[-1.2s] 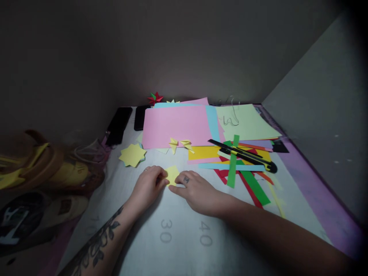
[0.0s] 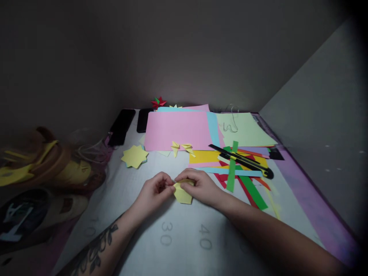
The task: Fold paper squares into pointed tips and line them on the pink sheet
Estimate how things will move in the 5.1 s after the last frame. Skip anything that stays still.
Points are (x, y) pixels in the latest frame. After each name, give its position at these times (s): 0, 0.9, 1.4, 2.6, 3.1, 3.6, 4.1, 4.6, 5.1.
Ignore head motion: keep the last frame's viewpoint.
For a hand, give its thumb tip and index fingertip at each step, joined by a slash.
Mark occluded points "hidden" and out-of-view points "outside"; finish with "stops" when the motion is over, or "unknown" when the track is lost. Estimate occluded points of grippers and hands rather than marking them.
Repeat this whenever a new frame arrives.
small yellow origami paper: (182, 193) (175, 178) (176, 176) (176, 175) (176, 175) (177, 177) (174, 177) (169, 180) (170, 180)
left hand: (174, 186)/(172, 186) (168, 189)/(178, 187) (168, 192)/(177, 190) (172, 183)/(172, 188) (171, 183)/(171, 188) (167, 185)/(166, 190) (164, 181)/(166, 182) (161, 186)/(164, 185) (161, 188)/(170, 189)
right hand: (183, 182)/(176, 182) (179, 187)/(173, 185) (181, 185)/(178, 187) (181, 175)/(184, 180) (181, 175)/(184, 178) (189, 171)/(190, 170) (187, 187)/(175, 185) (185, 187)/(171, 185) (184, 187)/(171, 185)

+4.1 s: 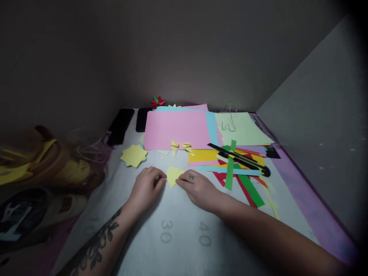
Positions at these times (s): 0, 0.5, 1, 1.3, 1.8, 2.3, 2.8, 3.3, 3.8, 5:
left hand: (163, 180)/(166, 181) (161, 185)/(164, 184) (160, 186)/(170, 188) (166, 187)/(169, 188) (168, 180)/(168, 184) (167, 180)/(168, 183) (167, 179)/(167, 183) (166, 180)/(166, 184) (167, 179)/(166, 183) (158, 173)/(159, 172)
right hand: (186, 185)/(174, 184) (184, 186)/(171, 184) (184, 185)/(170, 183) (181, 186)/(170, 186) (179, 193)/(171, 194) (180, 191)/(171, 195) (179, 193)/(173, 197) (183, 189)/(174, 195) (182, 191)/(173, 195) (189, 195)/(177, 198)

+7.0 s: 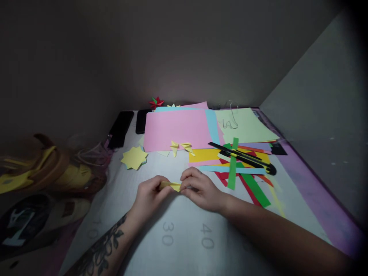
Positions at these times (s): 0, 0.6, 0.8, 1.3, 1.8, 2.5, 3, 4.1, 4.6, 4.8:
small yellow origami paper: (173, 186) (171, 184) (171, 183) (170, 185) (166, 184) (181, 180) (182, 176) (181, 177) (183, 175) (182, 174)
left hand: (170, 187)/(169, 188) (177, 188)/(169, 191) (176, 188)/(169, 190) (177, 187)/(176, 190) (168, 181)/(169, 187) (172, 183)/(177, 184) (172, 185)/(176, 185) (173, 186)/(171, 185) (173, 185)/(177, 182) (172, 182)/(174, 182)
right hand: (183, 188)/(181, 192) (181, 186)/(179, 188) (182, 185)/(182, 188) (179, 187)/(179, 185) (181, 184)/(183, 180) (178, 183)/(182, 180) (178, 181)/(183, 179) stops

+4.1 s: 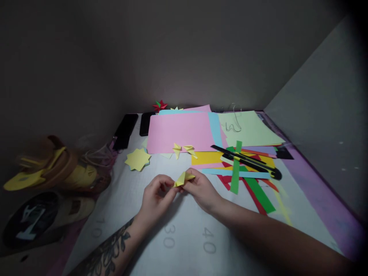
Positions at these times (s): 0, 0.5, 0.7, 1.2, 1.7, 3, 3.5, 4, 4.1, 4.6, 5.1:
right hand: (180, 184)/(186, 182) (181, 182)/(187, 180) (181, 181)/(186, 179) (179, 187)/(181, 181) (180, 182)/(183, 179) (182, 177)/(182, 179) (181, 181)/(182, 180) (180, 182)/(181, 178) (180, 183)/(181, 178) (182, 182)/(186, 173) (180, 185)/(185, 162)

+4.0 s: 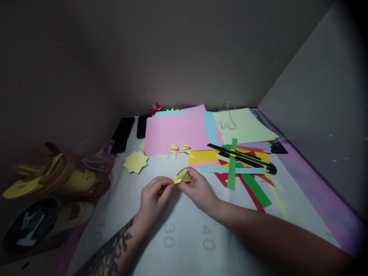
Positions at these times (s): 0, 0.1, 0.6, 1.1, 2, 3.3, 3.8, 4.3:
small yellow origami paper: (182, 177) (182, 177) (186, 181) (185, 179) (180, 173) (167, 187) (174, 185) (178, 183)
left hand: (171, 185)/(173, 186) (170, 185)/(172, 185) (174, 186)/(173, 188) (174, 187)/(171, 188) (176, 183)/(168, 181) (167, 181)/(161, 179) (170, 184)/(170, 181) (169, 189)/(174, 179)
right hand: (177, 182)/(178, 178) (177, 183)/(178, 178) (180, 182)/(182, 173) (178, 185)/(182, 162) (174, 180)/(176, 179) (183, 185)/(173, 184) (182, 184)/(173, 186) (186, 181)/(178, 183)

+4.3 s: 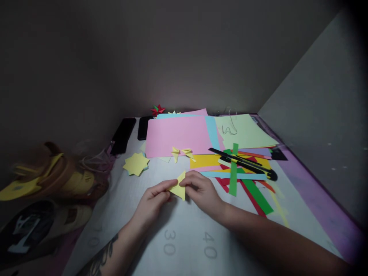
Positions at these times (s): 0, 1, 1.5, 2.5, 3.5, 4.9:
small yellow origami paper: (180, 187) (179, 183) (180, 192) (178, 186) (176, 183) (181, 197)
left hand: (171, 193)/(176, 183) (177, 190)/(170, 184) (177, 192)/(173, 186) (172, 186)/(173, 185) (169, 186)/(171, 187) (177, 194)/(180, 194)
right hand: (188, 185)/(180, 188) (182, 183)/(189, 183) (181, 187)/(185, 184) (185, 186)/(178, 176) (182, 176)/(180, 181) (181, 193)/(182, 198)

